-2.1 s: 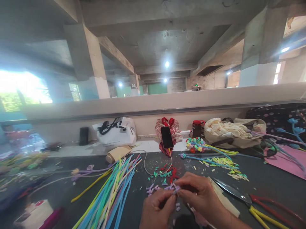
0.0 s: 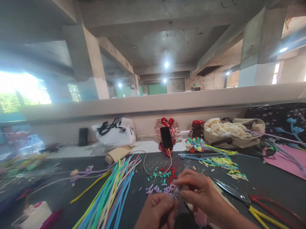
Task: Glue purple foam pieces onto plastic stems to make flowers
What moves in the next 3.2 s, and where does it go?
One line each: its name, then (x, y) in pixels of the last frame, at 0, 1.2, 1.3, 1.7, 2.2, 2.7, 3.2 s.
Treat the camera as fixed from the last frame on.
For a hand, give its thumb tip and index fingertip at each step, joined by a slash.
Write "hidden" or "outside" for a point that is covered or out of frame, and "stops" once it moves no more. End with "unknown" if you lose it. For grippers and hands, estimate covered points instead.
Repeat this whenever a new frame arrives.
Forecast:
blue stem with purple foam flower: (175, 196) (176, 195) (176, 195) (172, 191) (168, 188) (163, 187) (173, 190)
pink hot glue gun: (201, 218) (201, 218) (201, 218) (201, 218) (202, 210) (201, 209) (206, 196)
left hand: (174, 195)/(174, 220) (178, 196)/(178, 211) (178, 196)/(178, 213) (174, 193)/(175, 203) (170, 190)/(173, 199) (166, 189)/(172, 194) (177, 189)/(183, 198)
right hand: (180, 196)/(173, 188) (180, 193)/(174, 185) (180, 193)/(174, 187) (183, 183)/(177, 175) (213, 206)/(216, 211) (214, 218)/(204, 209) (212, 208)/(203, 198)

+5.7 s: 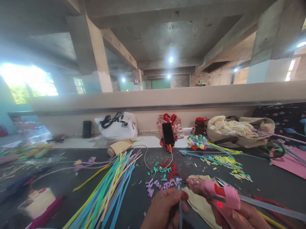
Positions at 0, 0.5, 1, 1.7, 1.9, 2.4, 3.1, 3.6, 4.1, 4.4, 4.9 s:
blue stem with purple foam flower: (180, 200) (180, 200) (168, 197) (142, 202) (144, 196) (145, 196) (155, 196) (156, 198) (158, 194) stops
pink hot glue gun: hidden hidden (215, 199) (190, 206) (191, 202) (192, 195) stops
left hand: (181, 191)/(187, 201) (180, 191)/(186, 200) (169, 183)/(175, 188) (152, 177)/(155, 181) (153, 179)/(157, 183) (154, 181)/(157, 184) (164, 183)/(164, 195) (164, 182)/(164, 199) (163, 182)/(165, 198) (163, 182)/(163, 198) (163, 183)/(163, 198)

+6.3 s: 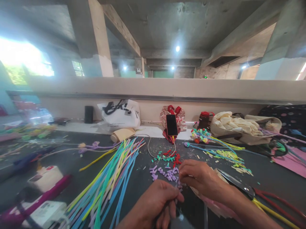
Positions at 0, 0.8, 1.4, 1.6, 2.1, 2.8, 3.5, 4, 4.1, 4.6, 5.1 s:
blue stem with purple foam flower: (176, 191) (176, 191) (172, 180) (172, 176) (178, 182) (179, 182) (179, 182) (170, 178) (168, 180) (165, 181) (169, 184)
left hand: (179, 194)/(185, 206) (179, 192)/(185, 205) (176, 177)/(182, 185) (176, 174)/(180, 183) (181, 180)/(179, 199) (181, 181)/(180, 203) (181, 180)/(178, 203) (169, 176)/(177, 196) (168, 178)/(173, 196) (167, 174)/(169, 194) (173, 178)/(177, 199)
right hand: (181, 178)/(183, 186) (180, 178)/(181, 186) (186, 162)/(179, 163) (182, 169)/(175, 165) (181, 189)/(174, 172) (180, 187)/(174, 181) (178, 187)/(173, 181) (184, 175)/(176, 170) (185, 170)/(180, 176) (179, 178)/(175, 178) (185, 166)/(178, 164)

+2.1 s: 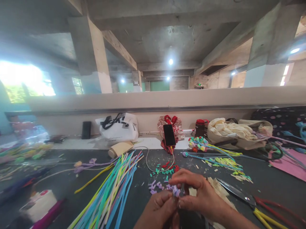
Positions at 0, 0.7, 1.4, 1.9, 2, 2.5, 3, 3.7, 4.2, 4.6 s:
blue stem with purple foam flower: (175, 197) (176, 197) (176, 197) (167, 194) (165, 195) (163, 197) (167, 200) stops
left hand: (178, 194)/(177, 216) (178, 196)/(179, 220) (178, 194)/(176, 221) (166, 191)/(175, 212) (165, 194)/(171, 213) (164, 189)/(167, 211) (171, 193)/(176, 216) (170, 194)/(176, 213) stops
right hand: (177, 204)/(170, 186) (176, 202)/(171, 196) (175, 203)/(170, 196) (180, 189)/(173, 184) (181, 184)/(177, 190) (176, 192)/(172, 192) (181, 179)/(174, 178) (177, 188)/(171, 188) (177, 190)/(169, 187) (176, 192)/(169, 189)

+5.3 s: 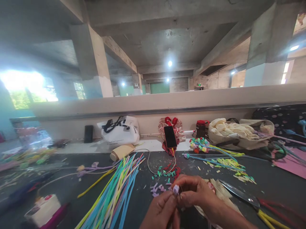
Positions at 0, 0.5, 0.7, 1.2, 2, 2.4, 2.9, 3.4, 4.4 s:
blue stem with purple foam flower: (175, 195) (176, 196) (175, 196) (168, 190) (168, 193) (162, 206) (158, 208) (159, 206) (173, 209)
pink hot glue gun: (212, 190) (212, 190) (212, 190) (212, 190) (212, 190) (212, 190) (212, 190) (212, 190) (220, 204)
left hand: (178, 193)/(181, 211) (179, 195)/(182, 212) (178, 193)/(183, 208) (168, 187)/(175, 205) (173, 192)/(178, 197) (173, 195)/(172, 193) (167, 189)/(163, 193) (171, 191)/(167, 194) (181, 189)/(179, 195)
right hand: (180, 202)/(174, 194) (176, 197)/(175, 195) (176, 198)/(175, 195) (175, 207)/(166, 184) (178, 182)/(176, 189) (182, 189)/(181, 189) (181, 185)/(187, 195) (199, 190)/(199, 195) (228, 214)/(220, 207)

